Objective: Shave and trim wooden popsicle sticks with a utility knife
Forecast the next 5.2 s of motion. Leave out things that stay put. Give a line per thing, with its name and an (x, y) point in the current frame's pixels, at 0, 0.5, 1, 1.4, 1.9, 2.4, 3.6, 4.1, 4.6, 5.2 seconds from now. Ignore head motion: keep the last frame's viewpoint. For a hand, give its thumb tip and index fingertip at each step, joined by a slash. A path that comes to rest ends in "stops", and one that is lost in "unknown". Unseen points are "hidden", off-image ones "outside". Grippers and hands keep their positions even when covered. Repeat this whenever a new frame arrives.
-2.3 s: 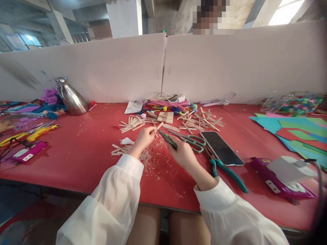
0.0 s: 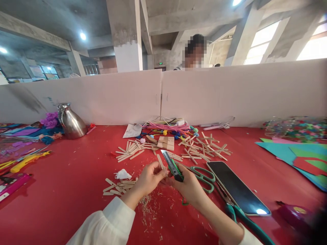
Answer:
green and black utility knife: (175, 169) (176, 170) (186, 163) (177, 171) (174, 176) (173, 177) (174, 177) (172, 177) (173, 178) (173, 184)
wooden popsicle stick: (161, 164) (164, 171) (169, 174) (155, 156) (157, 155) (159, 156) (158, 154) (159, 156) (157, 157) (155, 169)
left hand: (170, 170)/(167, 171) (162, 162)/(161, 169) (167, 175)/(168, 178) (155, 160)/(154, 164) (156, 160)/(155, 164) (156, 162)/(157, 165) (159, 161)/(158, 164) (159, 162)/(157, 165) (161, 164)/(160, 157) (157, 160)/(156, 167)
right hand: (168, 177)/(169, 173) (171, 178)/(172, 174) (177, 166)/(180, 165) (175, 176)/(170, 158) (174, 180)/(166, 162) (173, 181)/(166, 163) (175, 182)/(167, 162) (171, 184)/(166, 165) (174, 182)/(165, 164) (177, 189)/(164, 170)

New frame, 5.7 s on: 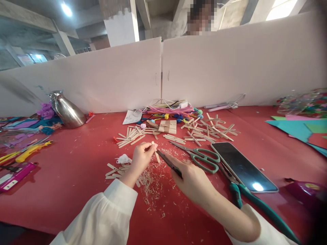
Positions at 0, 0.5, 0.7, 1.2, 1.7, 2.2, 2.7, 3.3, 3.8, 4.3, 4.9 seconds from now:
wooden popsicle stick: (156, 154) (156, 154) (156, 153) (158, 152) (158, 141) (153, 140) (157, 142) stops
left hand: (156, 145)/(158, 149) (157, 145)/(156, 153) (157, 145)/(156, 152) (157, 148)/(160, 145) (160, 149)/(159, 139) (155, 147)/(154, 138) (160, 148)/(161, 146) (159, 149)/(160, 140) (159, 148)/(161, 146) (160, 149)/(163, 146) (161, 149)/(161, 140)
right hand: (177, 171)/(165, 154) (174, 173)/(163, 155) (174, 175)/(163, 156) (176, 173)/(165, 154) (175, 168)/(166, 149) (175, 167)/(165, 149) (175, 166)/(167, 149) (171, 164)/(164, 149) (174, 164)/(167, 148) (169, 163)/(162, 150) (173, 164)/(165, 149)

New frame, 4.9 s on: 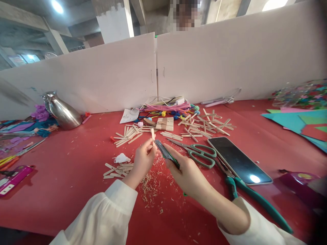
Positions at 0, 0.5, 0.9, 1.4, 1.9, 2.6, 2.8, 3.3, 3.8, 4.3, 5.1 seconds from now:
left hand: (157, 147)/(158, 138) (156, 147)/(155, 135) (157, 146)/(155, 135) (158, 146)/(156, 136) (157, 148)/(157, 137) (157, 148)/(158, 139) (154, 147)/(151, 136) (157, 148)/(154, 137) (155, 150)/(157, 138) stops

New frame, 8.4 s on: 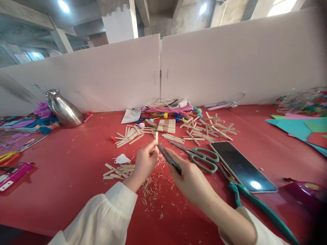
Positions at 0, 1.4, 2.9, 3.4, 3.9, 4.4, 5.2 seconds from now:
green and black utility knife: (172, 161) (172, 161) (173, 166) (172, 166) (169, 168) (175, 163) (176, 163)
wooden popsicle stick: (157, 141) (157, 142) (155, 153) (156, 153) (157, 152) (160, 149) (158, 142)
left hand: (158, 150)/(160, 140) (158, 150)/(157, 140) (157, 145)/(158, 149) (156, 145)/(159, 149) (158, 145)/(160, 149) (163, 153)/(164, 150) (159, 148)/(161, 151)
right hand: (173, 167)/(164, 149) (176, 166)/(165, 149) (178, 170)/(164, 154) (176, 172)/(163, 154) (176, 176)/(164, 157) (179, 168)/(167, 151) (177, 167)/(166, 149)

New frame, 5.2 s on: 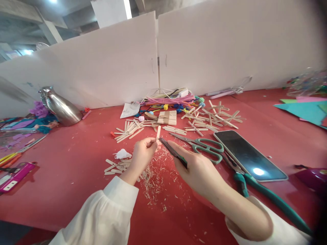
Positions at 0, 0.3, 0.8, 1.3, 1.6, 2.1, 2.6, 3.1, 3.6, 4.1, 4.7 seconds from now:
right hand: (179, 159)/(167, 142) (178, 160)/(166, 142) (171, 159)/(163, 142) (178, 159)/(167, 140) (178, 159)/(166, 140) (170, 159)/(164, 142) (179, 158)/(167, 140) (181, 156)/(168, 140) (178, 159)/(167, 140) stops

